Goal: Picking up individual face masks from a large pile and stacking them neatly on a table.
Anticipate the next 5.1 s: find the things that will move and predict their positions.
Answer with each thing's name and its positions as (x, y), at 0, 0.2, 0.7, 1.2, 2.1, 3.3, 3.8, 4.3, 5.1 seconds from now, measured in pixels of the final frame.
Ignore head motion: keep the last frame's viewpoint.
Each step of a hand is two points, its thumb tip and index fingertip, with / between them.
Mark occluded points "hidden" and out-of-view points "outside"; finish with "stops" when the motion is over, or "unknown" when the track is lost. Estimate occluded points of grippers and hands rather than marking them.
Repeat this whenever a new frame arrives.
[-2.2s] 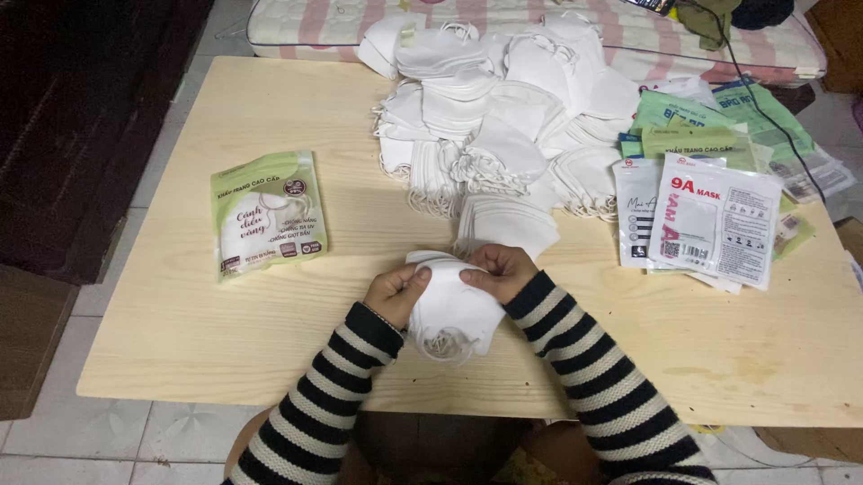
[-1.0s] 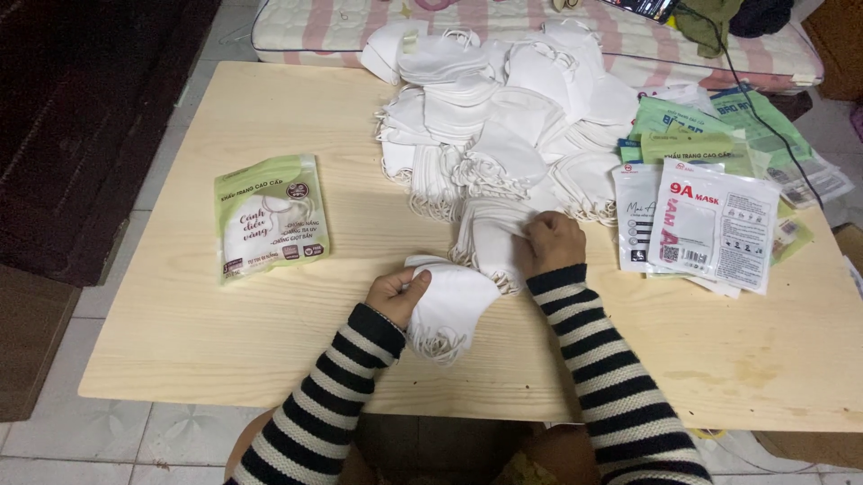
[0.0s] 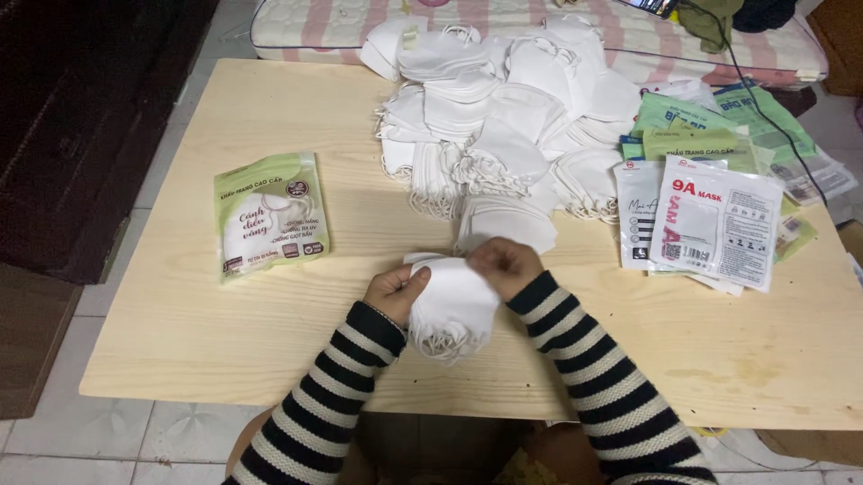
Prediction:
white face mask: (511, 226) (511, 226) (503, 235) (505, 237) (466, 289) hidden hidden hidden hidden
white face mask: hidden hidden hidden hidden (509, 224) (486, 256) (453, 294) hidden hidden
left hand: (434, 270)/(439, 274) (434, 269)/(438, 272) (438, 274)/(441, 275) (433, 272)/(436, 273) (427, 258)/(437, 266) (416, 256)/(429, 268) (440, 273)/(437, 266) (441, 287)/(453, 277) (440, 271)/(440, 267)
right hand: (468, 259)/(473, 254) (502, 241)/(514, 225) (507, 248)/(526, 218) (513, 237)/(530, 221) (481, 265)/(482, 257) (504, 240)/(515, 226) (463, 278)/(469, 266) (521, 244)/(544, 211) (547, 227)/(560, 213)

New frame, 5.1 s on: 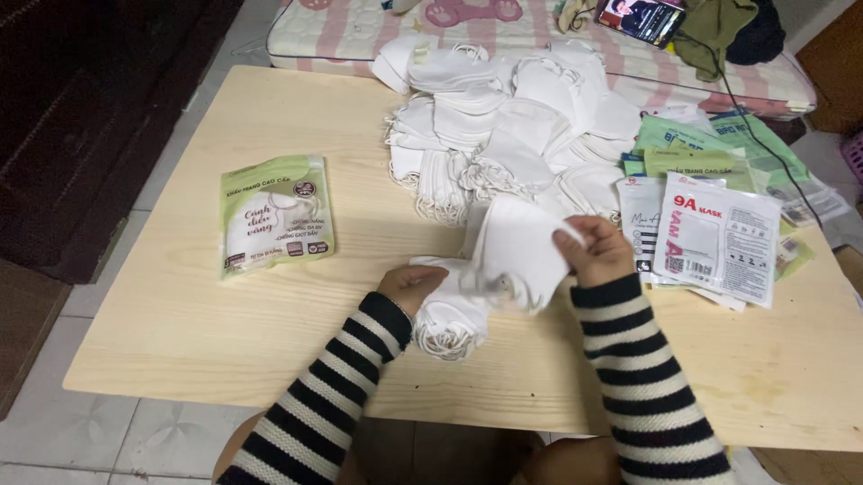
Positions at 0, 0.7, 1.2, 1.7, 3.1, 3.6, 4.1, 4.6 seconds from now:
small stack of white face masks: (449, 309) (454, 312) (479, 284) (472, 282) (423, 269) (428, 281) (407, 254) (440, 289)
white face mask: (523, 248) (495, 273) (497, 279) (486, 279) hidden hidden hidden hidden
white face mask: hidden hidden hidden hidden (511, 244) (510, 244) (515, 254) (474, 284)
left hand: (447, 272)/(446, 269) (440, 268)/(442, 270) (458, 249)/(460, 246) (455, 255)/(460, 249) (394, 241)/(405, 234) (413, 249)/(425, 246) (395, 237)/(404, 227) (426, 252)/(437, 249)
right hand: (555, 230)/(567, 217) (529, 251)/(535, 246) (528, 258)/(534, 255) (513, 259)/(519, 255) (523, 252)/(551, 214) (525, 250)/(538, 227) (539, 250)/(550, 230) (501, 271)/(502, 260)

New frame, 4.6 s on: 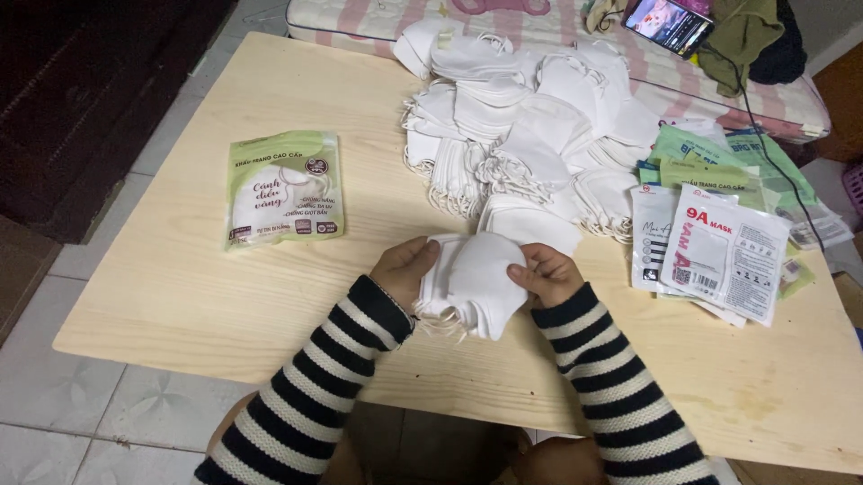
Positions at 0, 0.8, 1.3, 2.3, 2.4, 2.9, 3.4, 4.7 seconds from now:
small stack of white face masks: (452, 283) (442, 272) (461, 288) (446, 265) (443, 261) (458, 285) (463, 287) (464, 298)
white face mask: (531, 228) (502, 273) (475, 292) hidden hidden hidden hidden hidden
white face mask: hidden hidden (531, 232) (539, 237) (533, 248) (473, 287) hidden hidden
white face mask: hidden hidden hidden hidden hidden (525, 235) (525, 235) (470, 289)
left hand: (442, 243)/(451, 241) (437, 240)/(441, 235) (457, 258)/(460, 250) (428, 245)/(429, 231) (426, 242)/(427, 228) (447, 249)/(447, 236) (440, 261)/(427, 206) (456, 256)/(453, 259)
right hand: (512, 269)/(515, 258) (529, 255)/(531, 247) (495, 265)/(497, 261) (575, 233)/(586, 234) (565, 235)/(580, 231) (493, 271)/(504, 264) (529, 257)/(558, 220) (534, 243)/(550, 229)

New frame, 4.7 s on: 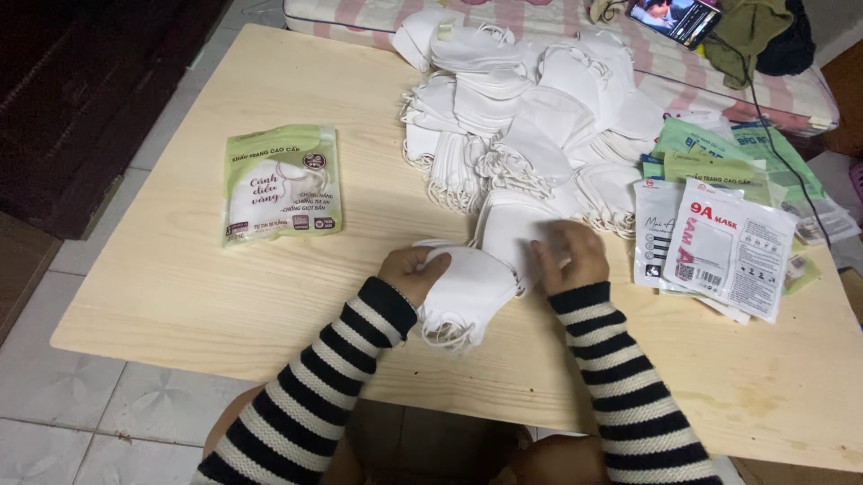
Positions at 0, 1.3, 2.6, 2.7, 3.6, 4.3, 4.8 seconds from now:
white face mask: (516, 233) (552, 226) (468, 282) hidden hidden hidden hidden
white face mask: hidden hidden (518, 238) (520, 239) (476, 286) hidden hidden
white face mask: hidden hidden hidden hidden (527, 227) (524, 240) (493, 277)
left hand: (456, 251)/(453, 255) (442, 250)/(445, 256) (448, 247)/(450, 256) (447, 247)/(448, 257) (457, 255)/(455, 257) (442, 267)/(457, 261) (459, 244)/(454, 250)
right hand: (534, 238)/(551, 224) (597, 222)/(606, 224) (530, 251)/(546, 242) (539, 245)/(550, 243) (513, 249)/(516, 244) (550, 238)/(561, 237) (502, 263)/(519, 258)

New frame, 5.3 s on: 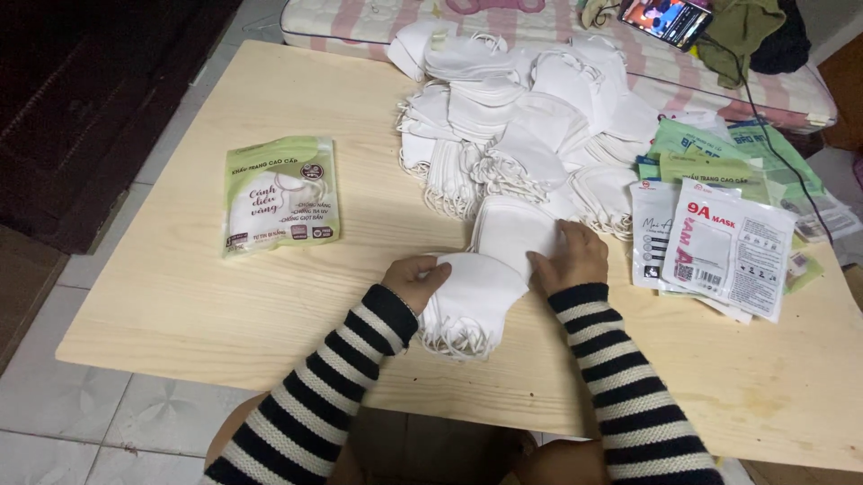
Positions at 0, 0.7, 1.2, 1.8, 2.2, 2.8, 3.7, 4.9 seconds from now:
small stack of white face masks: (469, 302) (464, 304) (460, 300) (461, 303) (462, 302) (462, 298) (459, 299) (451, 299)
white face mask: (516, 236) (516, 240) (547, 232) (484, 280) (483, 279) (473, 284) hidden hidden
white face mask: hidden hidden hidden hidden hidden (521, 224) (512, 239) (504, 259)
left hand: (448, 261)/(445, 262) (448, 263)/(447, 264) (445, 257)/(438, 253) (443, 250)/(449, 248) (440, 252)/(448, 248) (445, 257)/(449, 250) (453, 261)/(448, 251) (444, 253)/(440, 245)
right hand: (534, 252)/(562, 223) (553, 249)/(554, 244) (603, 225)/(613, 224) (521, 255)/(525, 247) (528, 254)/(526, 235) (507, 259)/(503, 247) (530, 250)/(552, 238) (535, 264)/(537, 257)

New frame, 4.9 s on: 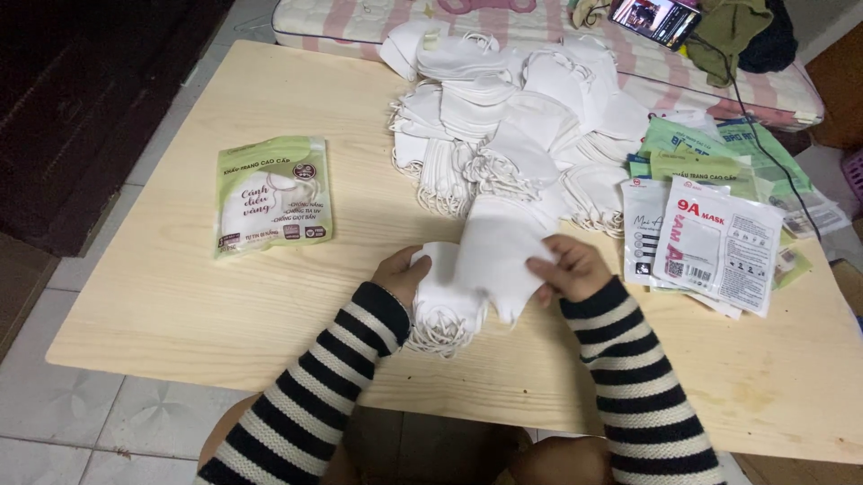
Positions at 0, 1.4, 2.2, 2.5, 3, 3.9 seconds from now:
white face mask: (499, 259) (456, 285) hidden hidden hidden hidden
white face mask: hidden (531, 228) (463, 278) hidden hidden hidden
left hand: (439, 253)/(435, 245) (433, 261)/(421, 248) (436, 256)/(418, 241) (436, 267)/(424, 221) (431, 270)/(451, 258) (438, 264)/(446, 257)
right hand: (530, 264)/(532, 257) (557, 231)/(571, 225) (501, 251)/(509, 226) (516, 258)/(554, 219) (539, 238)/(554, 229) (565, 220)/(572, 219)

